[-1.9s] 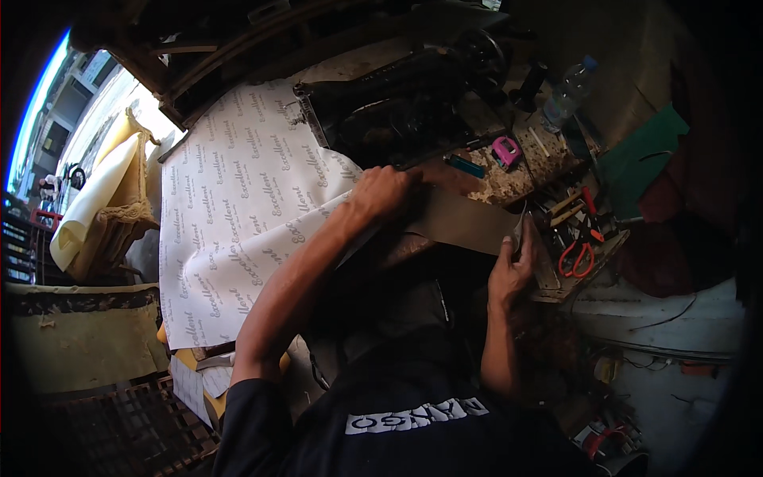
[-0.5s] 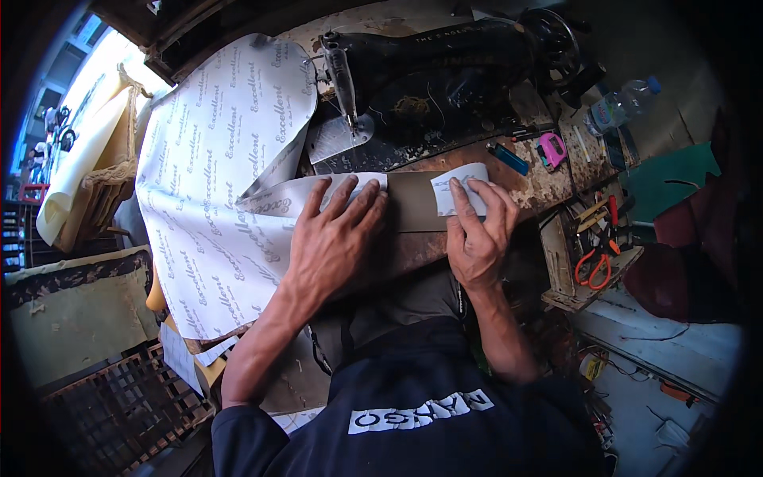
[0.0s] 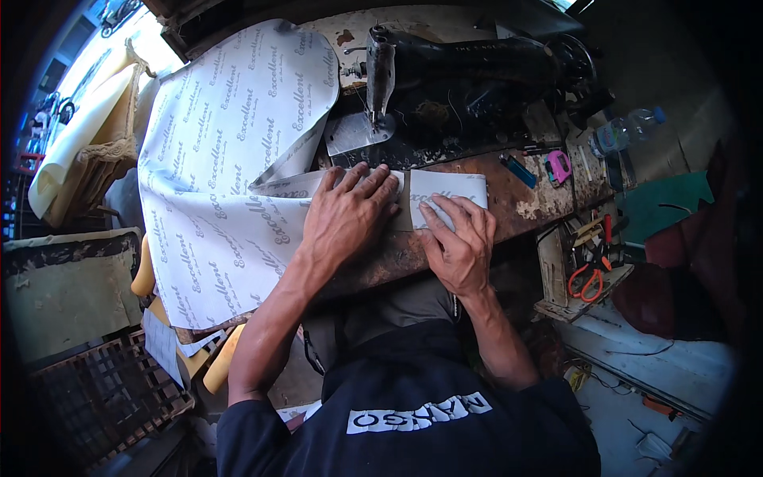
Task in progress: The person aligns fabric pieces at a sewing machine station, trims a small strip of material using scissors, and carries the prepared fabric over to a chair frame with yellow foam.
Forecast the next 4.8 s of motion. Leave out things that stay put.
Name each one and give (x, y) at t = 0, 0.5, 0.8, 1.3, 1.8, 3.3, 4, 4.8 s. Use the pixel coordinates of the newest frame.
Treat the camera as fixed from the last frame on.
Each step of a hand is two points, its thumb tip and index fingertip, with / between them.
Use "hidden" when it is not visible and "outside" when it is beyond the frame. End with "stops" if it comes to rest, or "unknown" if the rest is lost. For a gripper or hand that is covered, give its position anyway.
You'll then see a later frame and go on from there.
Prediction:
orange-handled scissors: (588, 278) (588, 278) (588, 278) (588, 278) (588, 278) (590, 266) (419, 306) (412, 292)
left hand: (391, 203)/(389, 173) (389, 202)/(389, 172) (388, 200)/(391, 172) (395, 208)/(403, 183) (394, 208)/(403, 185) (400, 211)/(401, 179) (418, 176)/(425, 157) (412, 208)/(440, 139)
right hand: (427, 231)/(424, 204) (409, 233)/(418, 205) (410, 233)/(416, 206) (414, 225)/(417, 203) (414, 228)/(417, 205) (587, 260)/(599, 263) (411, 311)/(414, 313) (403, 274)/(406, 296)

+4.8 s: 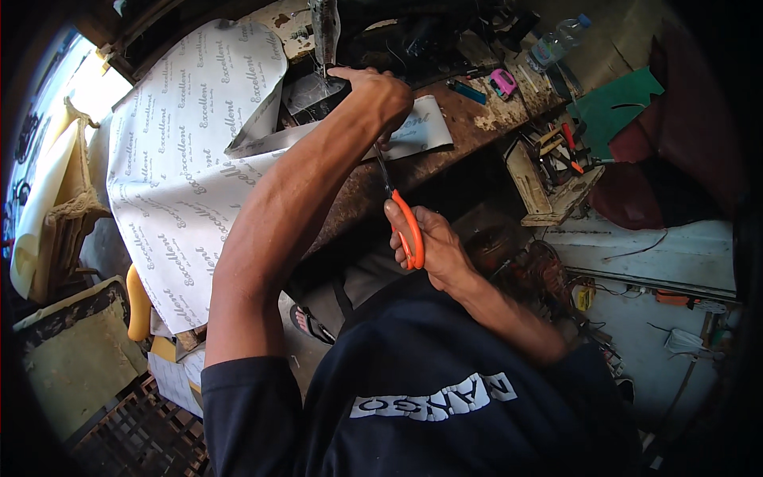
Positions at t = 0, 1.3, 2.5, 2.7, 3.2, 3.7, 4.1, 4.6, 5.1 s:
large taupe vinyl sheet with white printed backing: (191, 155) (204, 173) (198, 169) (194, 164) (185, 157) (194, 119) (107, 282) hidden outside
orange-handled scissors: (401, 212) (410, 215) (523, 233) (562, 206) (577, 180) stops
small vinyl strip offcut: hidden (409, 130) (480, 177) (460, 168) hidden hidden hidden hidden hidden
left hand: (378, 150)/(387, 87) (391, 134)/(386, 118) (468, 180)/(460, 157) (437, 182)/(425, 154) (336, 246)/(361, 193) (315, 219)/(324, 147) unknown
right hand: (387, 201)/(396, 228) (405, 185)/(396, 200) (522, 237)/(517, 225) (555, 205)/(558, 202) (403, 196)/(399, 158) (317, 204)/(310, 123) (173, 225)/(167, 122) (133, 364)/(47, 292) (272, 377)/(262, 378)

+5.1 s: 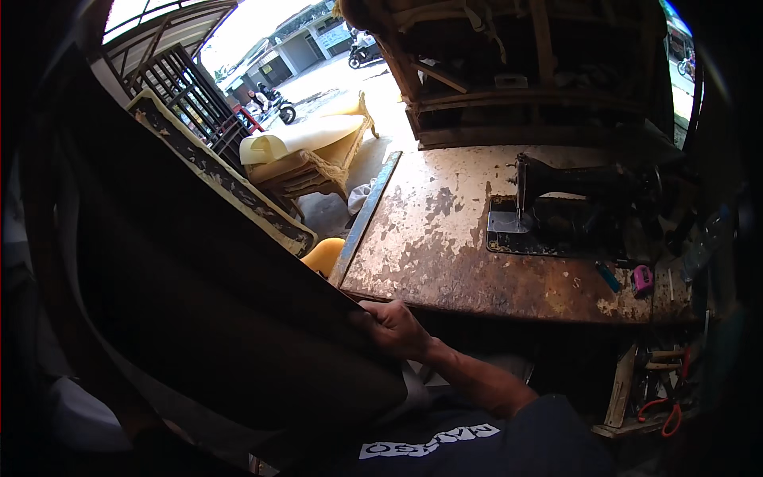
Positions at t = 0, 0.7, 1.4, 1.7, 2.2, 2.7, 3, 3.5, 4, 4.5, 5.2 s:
large taupe vinyl sheet with white printed backing: (215, 310) (410, 299) (415, 292) (413, 283) (395, 298) stops
taupe vinyl panel with white printed backing: (634, 142) (634, 142) (630, 143) (630, 60) (524, 110) (454, 166) (369, 149) (299, 124) (298, 109) (282, 364) (277, 317)
left hand: (78, 87)/(75, 75) (444, 202)/(440, 191) (455, 227)/(454, 210) (460, 219)/(461, 205) (412, 175)/(352, 101) (454, 202)/(370, 121) (305, 75)/(312, 69) (183, 39)/(185, 32) (207, 60)/(218, 45) (259, 394)/(252, 394) (283, 339)/(279, 322)
right hand: (346, 314)/(339, 319) (526, 334)/(524, 329) (639, 155)/(641, 145) unknown

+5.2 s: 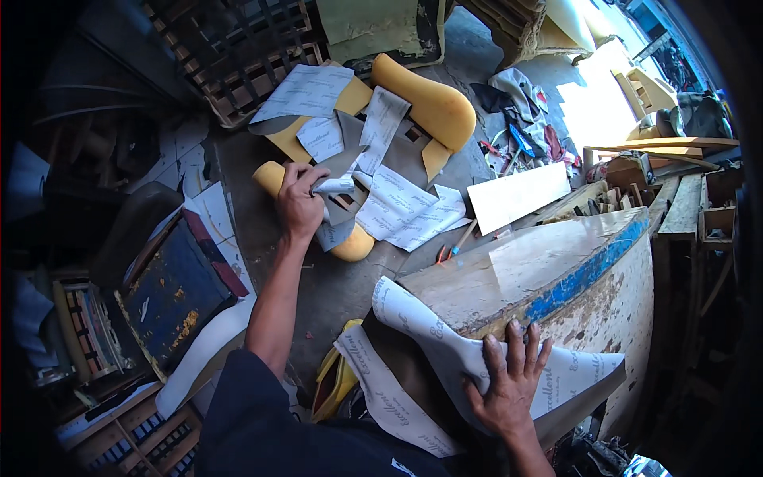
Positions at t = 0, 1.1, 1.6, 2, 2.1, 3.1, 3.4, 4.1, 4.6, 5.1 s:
large taupe vinyl sheet with white printed backing: (483, 376) (386, 359) (386, 353) (386, 352) (387, 358) (388, 350) (392, 354) (469, 359) (470, 353) (476, 352)
taupe vinyl panel with white printed backing: (339, 205) (348, 152) (410, 239) (413, 229) stops
curved vinyl panel with white printed backing: (391, 203) (391, 203) (391, 203) (397, 200) (406, 202) (310, 195) (310, 204) (299, 223) (287, 240) (290, 248)
left hand: (306, 191)/(325, 166) (338, 153)/(325, 132) (392, 254)/(396, 245) (367, 199)/(368, 187) (383, 200)/(381, 182) (249, 235)/(237, 233) (260, 246)/(246, 244) (270, 271)/(250, 270) (247, 284)/(233, 278) (249, 300)/(235, 294)
right hand: (470, 380)/(483, 338) (475, 406)/(483, 377) (463, 406)/(480, 375) (459, 409)/(483, 372) (456, 417)/(483, 383) (469, 403)/(493, 369) (470, 396)/(486, 373) (473, 374)/(491, 336) (473, 369)/(491, 329) (470, 363)/(492, 319)

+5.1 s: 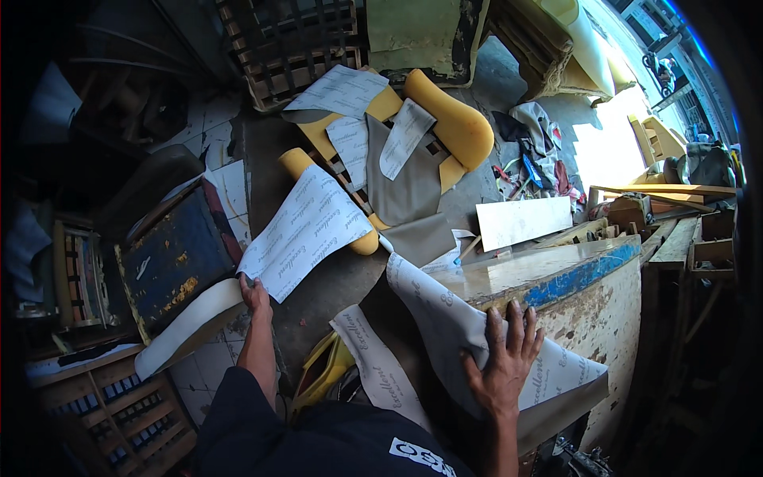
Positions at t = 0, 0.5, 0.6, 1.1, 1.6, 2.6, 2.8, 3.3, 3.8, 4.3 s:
large taupe vinyl sheet with white printed backing: (471, 346) (474, 367) (474, 367) (474, 367) (474, 367) (474, 367) (474, 367) (474, 367) (477, 357) (491, 352)
curved vinyl panel with white printed backing: (306, 231) (306, 231) (303, 233) (301, 230) (303, 231) (303, 238) (300, 240) (318, 274) (313, 297) (328, 300)
left hand: (255, 275)/(242, 267) (254, 274)/(242, 267) (253, 274)/(240, 267) (249, 264)/(236, 256) (254, 264)/(240, 256) (241, 273)/(229, 264) (239, 266)/(227, 257) (293, 308)/(287, 302) (283, 328)/(283, 325) (282, 302)/(277, 291)
right hand: (467, 351)/(491, 309) (483, 366)/(529, 333) (480, 409)/(506, 382) outside/(407, 472) outside outside outside (476, 457)/(478, 440) (512, 369)/(535, 344) (543, 361)/(561, 337)

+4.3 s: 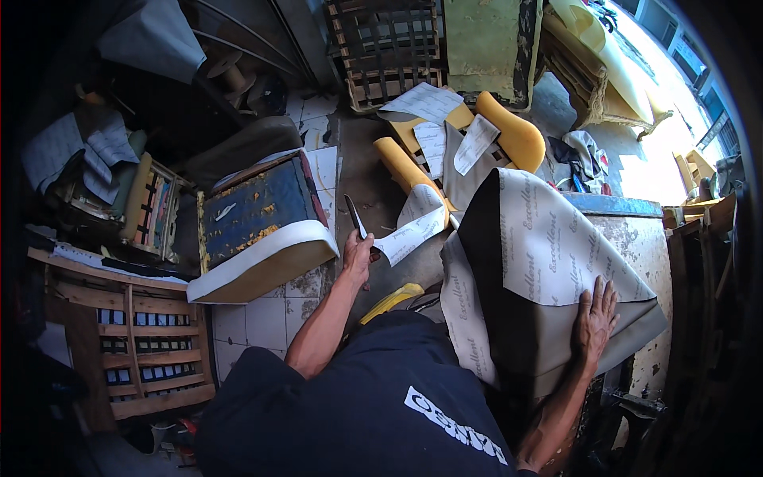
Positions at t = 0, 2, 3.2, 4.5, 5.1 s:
large taupe vinyl sheet with white printed backing: (542, 280) (581, 288) (565, 254) stops
curved vinyl panel with white printed backing: (411, 229) (435, 267) (303, 122) (351, 104) (332, 131)
left hand: (370, 230)/(366, 225) (375, 194)/(385, 162) (269, 141)/(281, 137) (321, 115)/(331, 114) (308, 135)/(324, 128)
right hand: (587, 290)/(601, 276) (546, 364)/(555, 337) (314, 132)/(319, 121) (375, 112)/(370, 108) (363, 131)/(347, 130)

